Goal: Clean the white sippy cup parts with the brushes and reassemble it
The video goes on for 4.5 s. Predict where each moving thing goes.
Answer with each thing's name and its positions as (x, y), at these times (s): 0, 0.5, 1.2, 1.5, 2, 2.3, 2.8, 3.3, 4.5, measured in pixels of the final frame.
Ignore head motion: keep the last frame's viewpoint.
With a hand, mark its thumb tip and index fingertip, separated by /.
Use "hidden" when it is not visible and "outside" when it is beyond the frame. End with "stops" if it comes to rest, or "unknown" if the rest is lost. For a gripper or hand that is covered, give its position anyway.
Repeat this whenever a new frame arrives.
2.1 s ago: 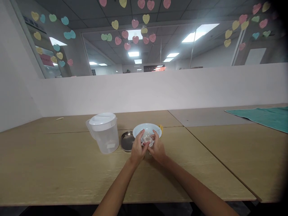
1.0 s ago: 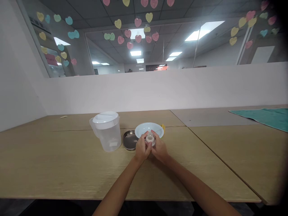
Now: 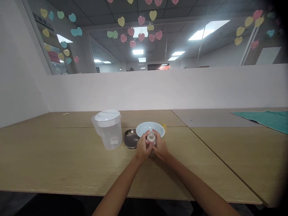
clear dome cap: (151, 136) (151, 136) (152, 137) (152, 137) (155, 136) (164, 128) (161, 132) (159, 133) hidden
left hand: (151, 142)/(148, 132) (153, 145)/(146, 129) (153, 145)/(148, 133) (155, 146)/(149, 133) (154, 143)/(151, 135) (156, 145)/(151, 134) (156, 145)/(151, 134) (156, 145)/(151, 134) (157, 149)/(149, 132)
right hand: (148, 141)/(152, 130) (153, 138)/(153, 129) (149, 139)/(151, 134) (150, 138)/(152, 135) (152, 139)/(155, 130) (162, 130)/(167, 124) (162, 134)/(163, 126) (161, 133)/(158, 132) (165, 131)/(162, 129)

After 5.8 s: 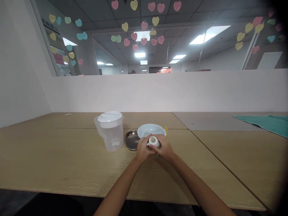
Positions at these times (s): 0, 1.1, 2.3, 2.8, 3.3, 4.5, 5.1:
white screw collar ring: (153, 141) (178, 126) (159, 134) (158, 133) (156, 137) (150, 147) (144, 140)
clear silicone spout with straw: (153, 139) (177, 127) (157, 134) (156, 134) (154, 135) hidden (161, 145)
left hand: (155, 150)/(153, 135) (159, 151)/(152, 135) (158, 150)/(153, 135) (158, 150)/(153, 135) (158, 150)/(153, 136) (155, 153)/(151, 140) (148, 143)/(143, 134)
right hand: (152, 145)/(152, 137) (173, 126)/(181, 124) (158, 134)/(160, 137) (159, 133)/(159, 136) (157, 135)/(159, 139) (152, 147)/(149, 143) (164, 144)/(159, 140)

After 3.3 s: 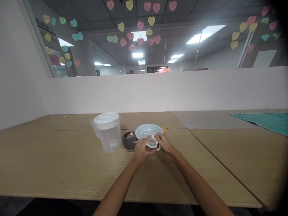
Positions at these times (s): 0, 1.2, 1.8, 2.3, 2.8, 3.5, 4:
white screw collar ring: (154, 137) (148, 147) (142, 140) (141, 135) (144, 136) hidden hidden
clear silicone spout with straw: (152, 136) hidden (158, 145) (161, 135) hidden hidden hidden
left hand: (156, 150)/(151, 136) (152, 154)/(148, 140) (146, 143)/(141, 134) (141, 138)/(139, 133) (144, 141)/(143, 134) (120, 132)/(98, 135) (121, 132)/(101, 133)
right hand: (155, 135)/(157, 140) (149, 148)/(147, 143) (161, 145)/(156, 140) (158, 134)/(160, 132) (158, 135)/(156, 136) (162, 135)/(157, 135) (150, 147)/(149, 140)

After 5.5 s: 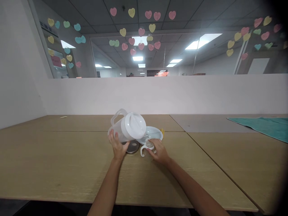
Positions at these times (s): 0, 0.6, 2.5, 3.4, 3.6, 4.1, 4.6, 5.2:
clear plastic pitcher with white lid: (128, 128) (125, 127) (108, 132) stops
left hand: (129, 139)/(117, 132) (129, 137)/(113, 131) (151, 138)/(146, 142) (148, 138)/(145, 143) (148, 140)/(144, 143) (143, 138)/(144, 132) (145, 134)/(147, 128) (141, 134)/(140, 132)
right hand: (149, 149)/(148, 141) (148, 149)/(148, 142) (159, 143)/(160, 141) (159, 143)/(160, 141) (159, 143)/(160, 141) (159, 143)/(160, 141) (160, 144)/(160, 141) (169, 140)/(170, 136)

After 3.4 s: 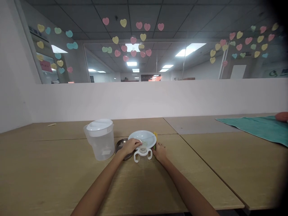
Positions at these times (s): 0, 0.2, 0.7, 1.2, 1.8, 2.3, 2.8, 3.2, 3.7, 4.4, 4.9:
clear silicone spout with straw: hidden hidden (140, 141) (140, 143) (136, 140) (132, 142) (130, 139) (130, 138) (129, 138) (124, 141) (122, 144)
yellow sponge brush with green handle: (156, 137) (156, 137) (156, 137) (156, 137) (161, 137) (152, 127) (141, 137) (142, 138) (142, 137) (144, 137) (148, 138)
left hand: (142, 143)/(140, 148) (142, 145)/(139, 148) (138, 144)/(139, 137) (139, 139)/(141, 133) (135, 139)/(134, 137) (132, 140)/(133, 141) (131, 139)/(133, 141) (131, 139)/(133, 141) (130, 139)/(131, 141) (124, 142)/(125, 142) (128, 141)/(130, 140)
right hand: (154, 147)/(155, 145) (154, 148)/(155, 146) (153, 148)/(155, 146) (154, 148)/(155, 146) (163, 144)/(164, 140) (158, 140)/(156, 133) (152, 145)/(149, 140) (153, 143)/(153, 143) (152, 142)/(153, 145) (152, 142)/(154, 143) (154, 140)/(154, 143)

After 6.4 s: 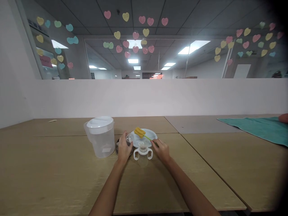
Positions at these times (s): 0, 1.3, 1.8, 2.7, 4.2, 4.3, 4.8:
yellow sponge brush with green handle: (144, 136) (142, 142) (140, 141) (146, 135) (154, 133) stops
left hand: (131, 141)/(126, 131) (132, 144)/(137, 136) (128, 141)/(130, 134) (126, 141)/(124, 136) (126, 140)/(126, 138) (126, 144)/(126, 141) (145, 139)/(145, 137)
right hand: (152, 142)/(152, 142) (150, 147)/(153, 147) (150, 146)/(152, 146) (153, 140)/(156, 143) (161, 136)/(163, 140) stops

